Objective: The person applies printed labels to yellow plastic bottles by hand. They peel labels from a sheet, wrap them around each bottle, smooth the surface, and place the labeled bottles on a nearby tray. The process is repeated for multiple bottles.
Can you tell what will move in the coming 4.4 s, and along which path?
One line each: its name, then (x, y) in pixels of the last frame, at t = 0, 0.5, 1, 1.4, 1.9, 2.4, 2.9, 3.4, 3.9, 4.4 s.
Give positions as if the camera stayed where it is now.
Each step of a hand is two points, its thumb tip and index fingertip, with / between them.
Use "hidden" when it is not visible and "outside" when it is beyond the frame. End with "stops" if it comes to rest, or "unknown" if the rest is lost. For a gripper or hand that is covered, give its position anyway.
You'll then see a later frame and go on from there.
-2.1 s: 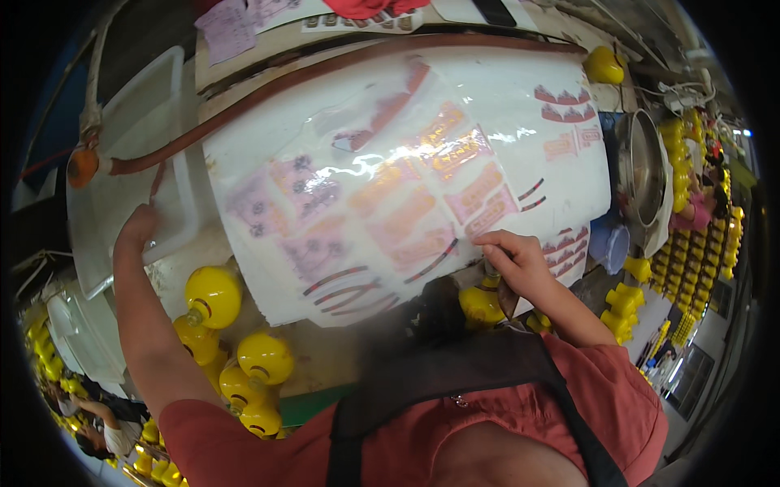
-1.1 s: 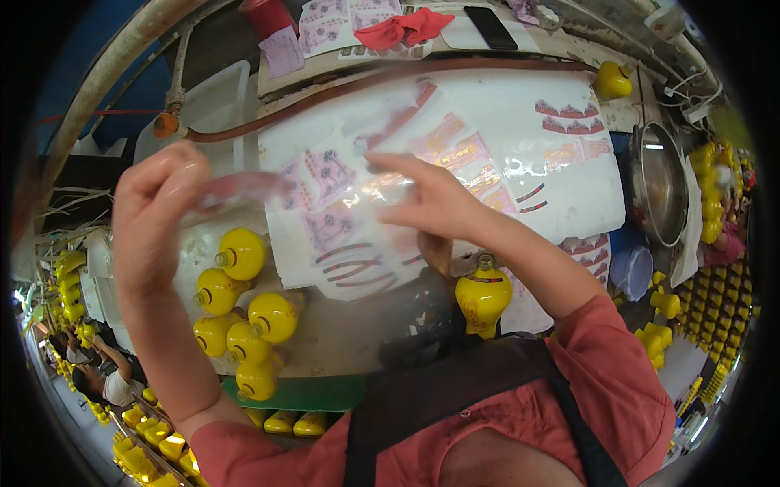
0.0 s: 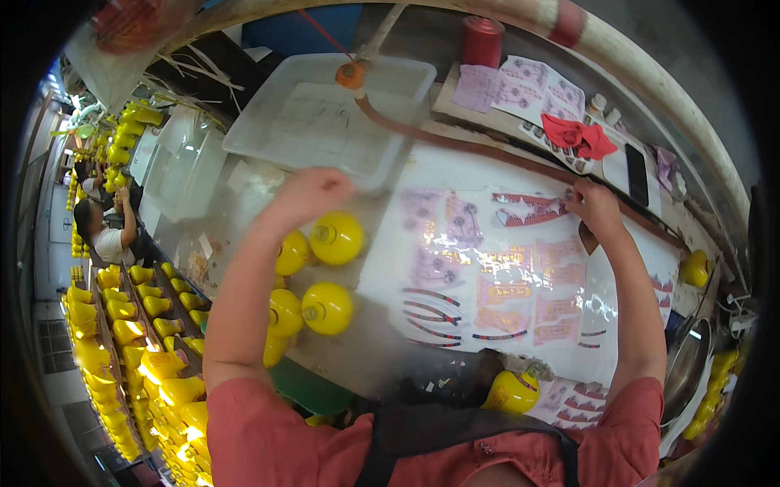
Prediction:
brown scraper card: (587, 237) (602, 289) (588, 352) (581, 352) (566, 328) (538, 346) (568, 401) (510, 435) (491, 434) (480, 402)
thin red and blue stripe decal: (345, 118) (345, 118) (341, 133) (338, 146) (331, 201) (506, 335) (525, 380) (477, 443) (448, 425) (427, 392)
left hand: (349, 191)/(347, 187) (350, 138)/(352, 131) (345, 147)/(347, 134) (342, 139)/(344, 141) (331, 187)/(340, 181) (483, 315)/(480, 301) (494, 380)/(499, 358) (476, 439)/(483, 435) (453, 414)/(456, 399) (412, 372)/(414, 365)
right hand: (570, 207)/(579, 199) (614, 238)/(623, 216) (609, 309)/(615, 293) (600, 310)/(605, 294) (562, 269)/(558, 247) (504, 292)/(501, 288) (546, 385)/(553, 370) (480, 425)/(491, 418) (463, 431)/(463, 405) (455, 376)/(459, 370)

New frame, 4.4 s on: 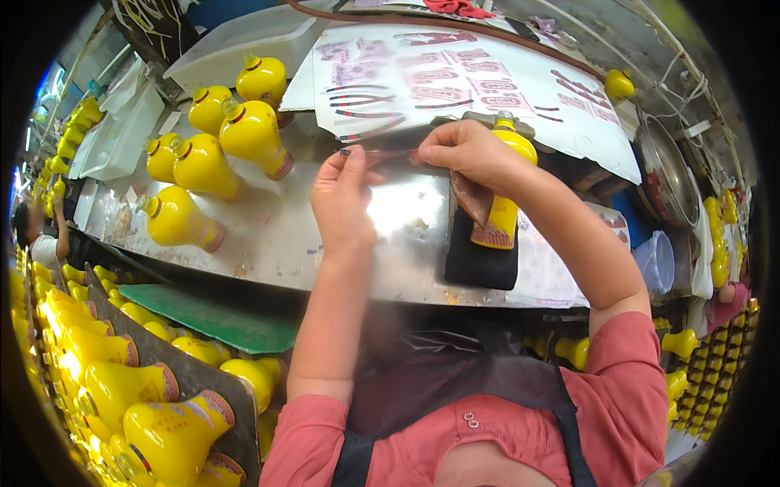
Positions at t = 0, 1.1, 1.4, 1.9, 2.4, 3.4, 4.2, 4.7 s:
brown scraper card: (470, 198) (445, 148) (446, 148) (456, 131) (456, 133) (479, 107) (509, 90) (488, 77)
thin red and blue stripe decal: (385, 155) (371, 127) (373, 115) (376, 105) (365, 102) (368, 97) (380, 95) (380, 95)
left hand: (357, 147)/(357, 148) (349, 135)/(339, 131) (345, 129)/(345, 114) (380, 134)/(371, 109) (382, 133)/(372, 107) (369, 127)/(358, 99) (403, 54)/(411, 46) (443, 58)/(432, 46)
right hand: (416, 152)/(420, 159) (402, 118)/(416, 119) (403, 124)/(419, 120) (406, 103)/(427, 104) (410, 96)/(391, 99) (440, 70)/(428, 64) (485, 59)/(475, 48) (479, 53)/(464, 48)

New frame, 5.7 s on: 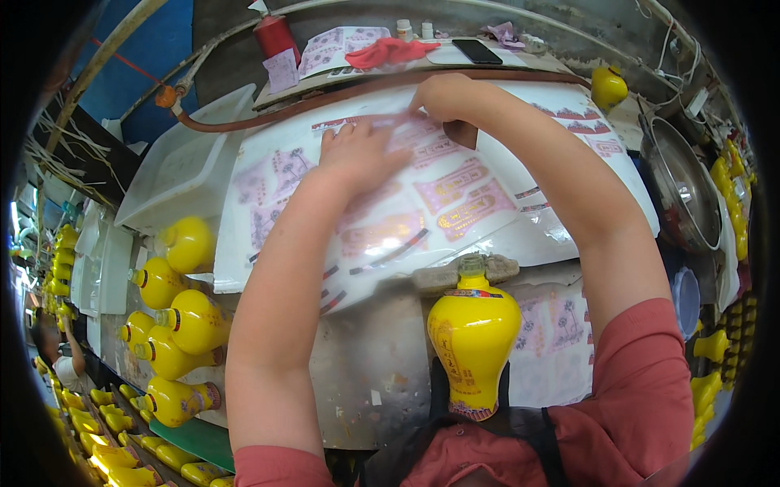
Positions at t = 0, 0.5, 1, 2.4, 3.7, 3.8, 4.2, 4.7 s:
brown scraper card: (461, 134) (455, 133) (426, 132) (432, 151) (414, 139) (410, 135) (403, 137) (388, 151)
red patterned border decal: (366, 119) (365, 120) (368, 121) (362, 132) (352, 140) stops
red patterned border decal: (373, 119) (373, 119) (373, 119) (373, 119) (352, 116) (354, 115) (346, 121) (340, 129)
left hand: (405, 153)/(388, 127) (401, 151)/(383, 125) (408, 159)/(390, 130) (320, 141)/(337, 135) (323, 128)/(338, 112) (332, 126)/(340, 113) (317, 132)/(332, 127) (315, 143)/(339, 129)
right hand: (440, 108)/(413, 114) (421, 121)/(422, 120) (405, 114)/(404, 113) (396, 128)/(381, 130) (379, 116)/(368, 113) (375, 114)/(373, 111) (361, 115)/(364, 113) (354, 128)/(357, 129)

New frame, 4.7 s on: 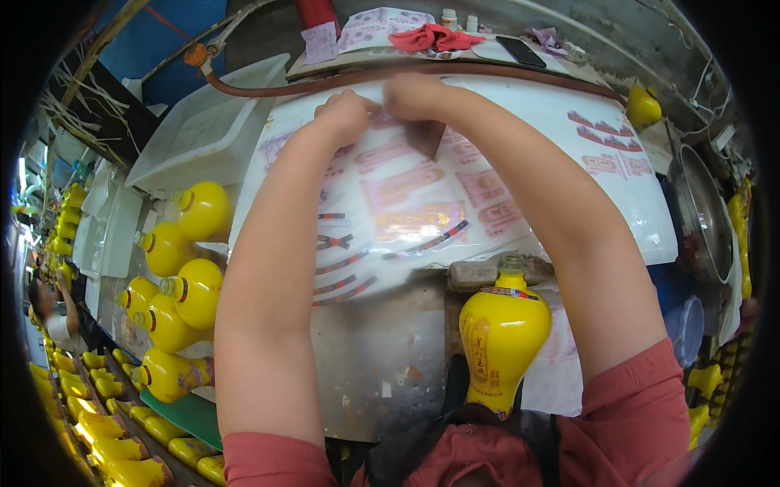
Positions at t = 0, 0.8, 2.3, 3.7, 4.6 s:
red patterned border decal: (379, 108) (385, 86) (392, 74) (367, 108) (371, 110)
left hand: (350, 119)/(376, 108) (378, 99)/(373, 92) (386, 84)/(379, 81) (343, 121)/(364, 111) (340, 120)/(361, 118)
right hand: (392, 110)/(395, 110) (397, 90)/(399, 88) (399, 93)/(397, 82) (389, 114)/(372, 111) (383, 121)/(376, 113)

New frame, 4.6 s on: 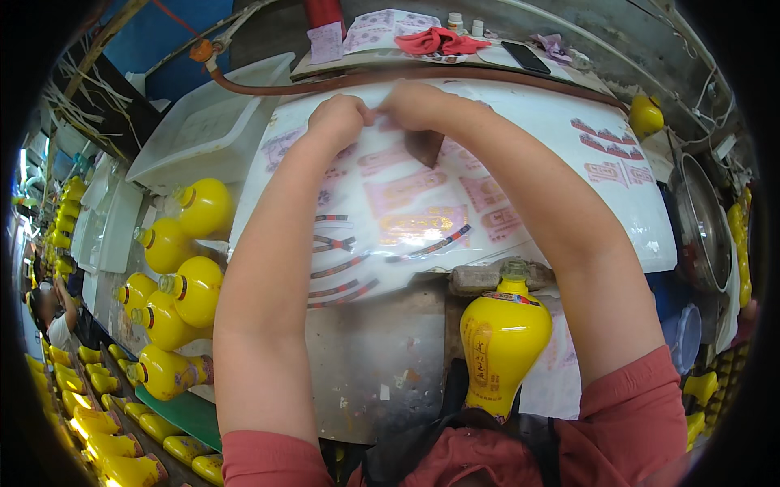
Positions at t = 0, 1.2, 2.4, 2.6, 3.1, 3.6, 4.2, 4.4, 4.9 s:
brown scraper card: (424, 147) (500, 129) (539, 170) (562, 220) (584, 387) (524, 414) (543, 398) stops
red patterned border decal: (375, 112) (421, 97) (415, 110) stops
left hand: (344, 121)/(365, 119) (397, 132)/(383, 114) (320, 90)/(319, 78) (201, 116)/(241, 94) (357, 348)/(355, 309) (480, 355)/(446, 300) (442, 327)/(474, 294) (466, 334)/(472, 294) (464, 325)/(461, 285)
right hand: (387, 123)/(380, 115) (477, 101)/(454, 91) (506, 122)/(487, 106) (523, 155)/(506, 142) (592, 324)/(580, 314) (518, 373)/(529, 323) (553, 337)/(527, 338) (563, 335)/(535, 336) (562, 337)/(534, 344)

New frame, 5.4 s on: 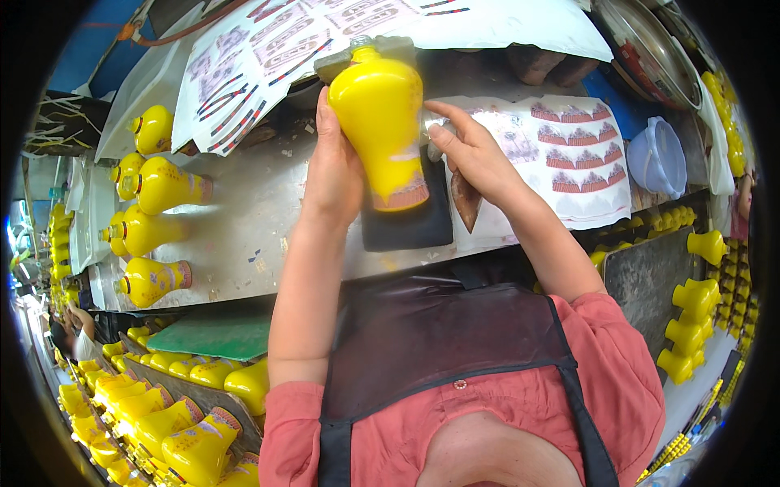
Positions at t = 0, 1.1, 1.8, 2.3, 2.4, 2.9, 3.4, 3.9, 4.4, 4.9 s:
brown scraper card: (464, 201) (397, 70) (401, 193) (419, 121) (439, 93) (404, 153) (400, 187) (467, 149) (442, 215) (443, 214)
left hand: (323, 104)/(352, 81) (395, 145)/(326, 96) (340, 119)/(356, 100) (383, 165)/(338, 97) (379, 165)/(336, 96) (368, 161)/(330, 99) (376, 138)/(336, 100) (370, 134)/(327, 104) (375, 147)/(320, 112) (384, 159)/(321, 114)
right hand: (431, 132)/(428, 111) (396, 63)/(392, 43) (428, 195)/(417, 193) (428, 120)/(435, 98) (439, 102)/(450, 85) (428, 179)/(422, 171) (409, 181)/(397, 172) (463, 116)/(451, 117) (420, 161)/(424, 113) (415, 161)/(423, 107)

